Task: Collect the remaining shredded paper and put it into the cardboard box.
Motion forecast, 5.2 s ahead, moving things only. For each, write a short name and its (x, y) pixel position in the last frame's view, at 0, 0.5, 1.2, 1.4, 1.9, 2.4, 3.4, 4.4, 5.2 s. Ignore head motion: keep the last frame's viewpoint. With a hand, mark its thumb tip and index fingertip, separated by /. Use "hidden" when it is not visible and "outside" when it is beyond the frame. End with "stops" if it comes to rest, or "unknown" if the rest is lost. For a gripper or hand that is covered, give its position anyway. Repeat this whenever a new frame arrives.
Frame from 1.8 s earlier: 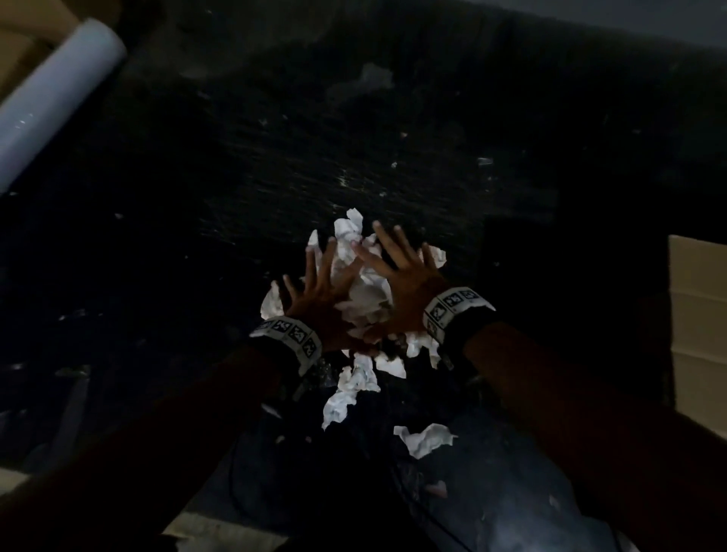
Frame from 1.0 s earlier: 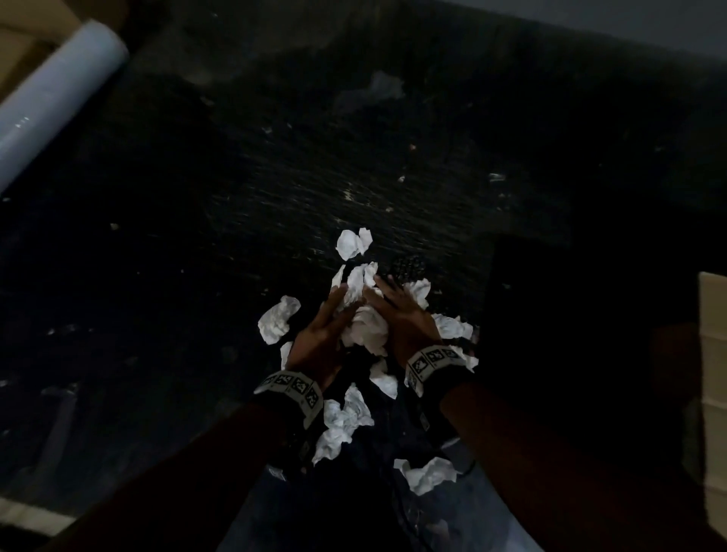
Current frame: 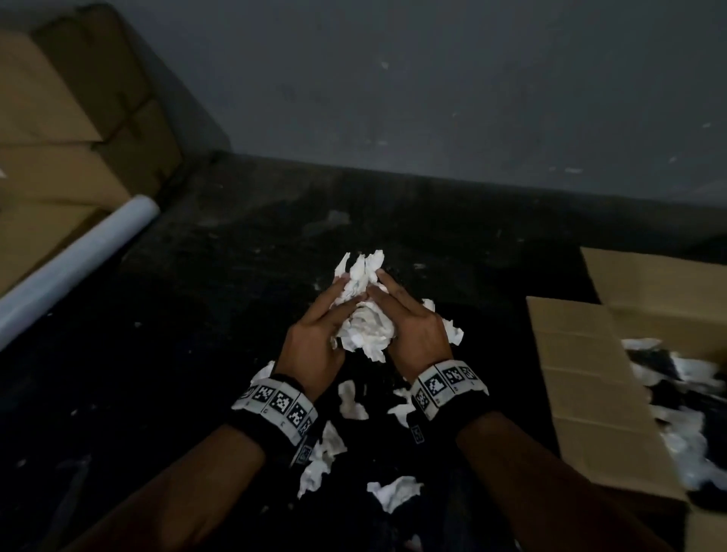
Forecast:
bunch of shredded paper: (365, 313) (701, 307) outside outside (672, 372) outside outside hidden hidden
bunch of shredded paper: (346, 438) (346, 438) (346, 438) (346, 438) (346, 438) (346, 438) (346, 438) (336, 418) (343, 410)
left hand: (347, 336)/(360, 297) (616, 321)/(655, 274) outside/(726, 350) outside (636, 444)/(636, 395) outside/(694, 360) (510, 384)/(489, 339) (321, 464)/(310, 381) (344, 347)/(341, 315)
right hand: (383, 326)/(370, 290) (661, 319)/(667, 266) outside outside (707, 427)/(688, 382) outside/(722, 355) (570, 382)/(556, 339) (362, 459)/(373, 387) (377, 344)/(388, 312)

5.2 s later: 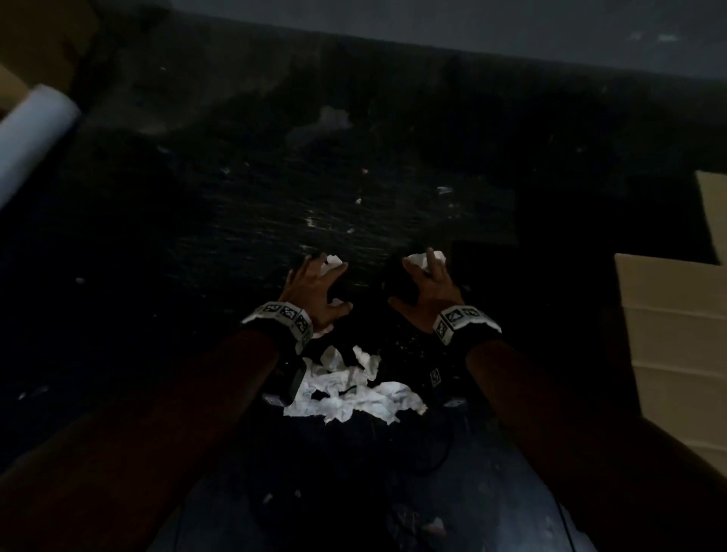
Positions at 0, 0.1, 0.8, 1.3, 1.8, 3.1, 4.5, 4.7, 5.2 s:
bunch of shredded paper: (352, 381) (353, 382) (354, 378) (359, 374) (362, 373) (352, 378) (346, 370) (348, 369) (337, 369)
left hand: (350, 304)/(345, 262) (354, 315)/(348, 272) (330, 423)/(335, 346) (326, 413)/(335, 331) (344, 415)/(342, 336) (342, 425)/(333, 331) (342, 394)/(355, 337) (348, 389)/(344, 333) (344, 406)/(315, 330)
right hand: (393, 302)/(406, 258) (382, 321)/(390, 273) (391, 427)/(385, 342) (420, 401)/(411, 338) (418, 386)/(408, 370) (380, 427)/(374, 325) (362, 389)/(345, 325) (350, 398)/(355, 326) (325, 377)/(318, 329)

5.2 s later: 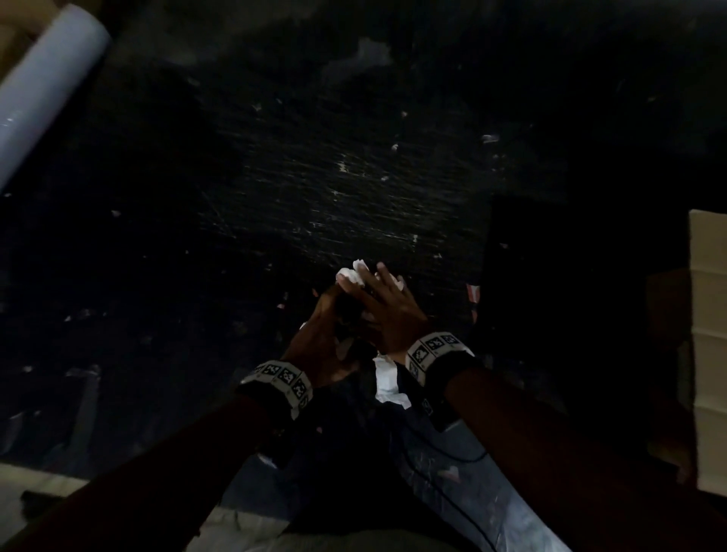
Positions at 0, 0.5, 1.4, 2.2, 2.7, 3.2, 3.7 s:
bunch of shredded paper: (363, 319) (373, 320) (418, 312) (433, 313) (439, 305) outside outside
left hand: (369, 354)/(344, 277) (400, 394)/(378, 300) (399, 340)/(411, 315) (409, 332)/(429, 312) (385, 337)/(442, 311) outside outside
right hand: (352, 325)/(347, 277) (384, 285)/(377, 265) (452, 318)/(448, 292) (464, 333)/(461, 306) (482, 350)/(479, 315) outside outside

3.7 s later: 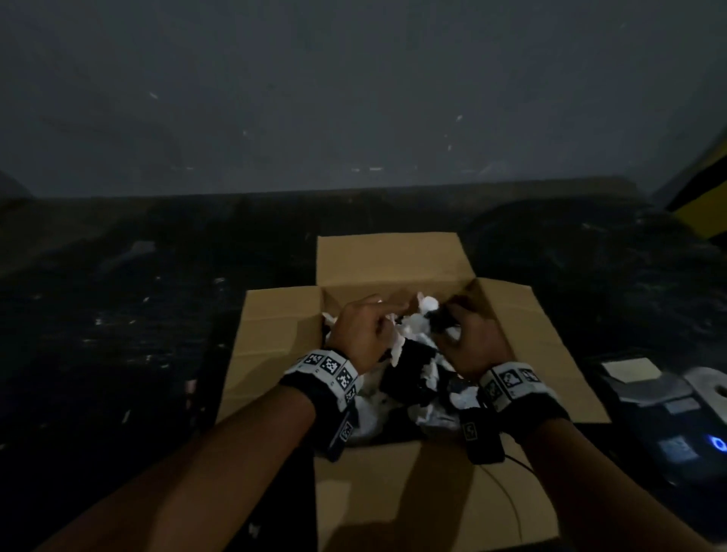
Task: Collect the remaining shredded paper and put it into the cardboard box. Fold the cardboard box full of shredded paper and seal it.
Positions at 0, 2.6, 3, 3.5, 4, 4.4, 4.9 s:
bunch of shredded paper: (415, 330) (406, 341) (406, 356) (406, 356) hidden hidden hidden
brown cardboard box: (407, 370) (407, 370) (407, 370) (413, 392) (419, 406) (419, 400) (419, 378)
left hand: (386, 316)/(406, 304) (396, 369)/(382, 321) (333, 353)/(318, 313) (268, 382)/(235, 328) (366, 433)/(372, 413) (291, 473)/(342, 427) (331, 418)/(329, 396)
right hand: (437, 332)/(436, 313) (435, 344)/(427, 312) (520, 338)/(526, 308) (583, 381)/(606, 347) (507, 404)/(486, 389) (549, 454)/(508, 402) (528, 400)/(515, 383)

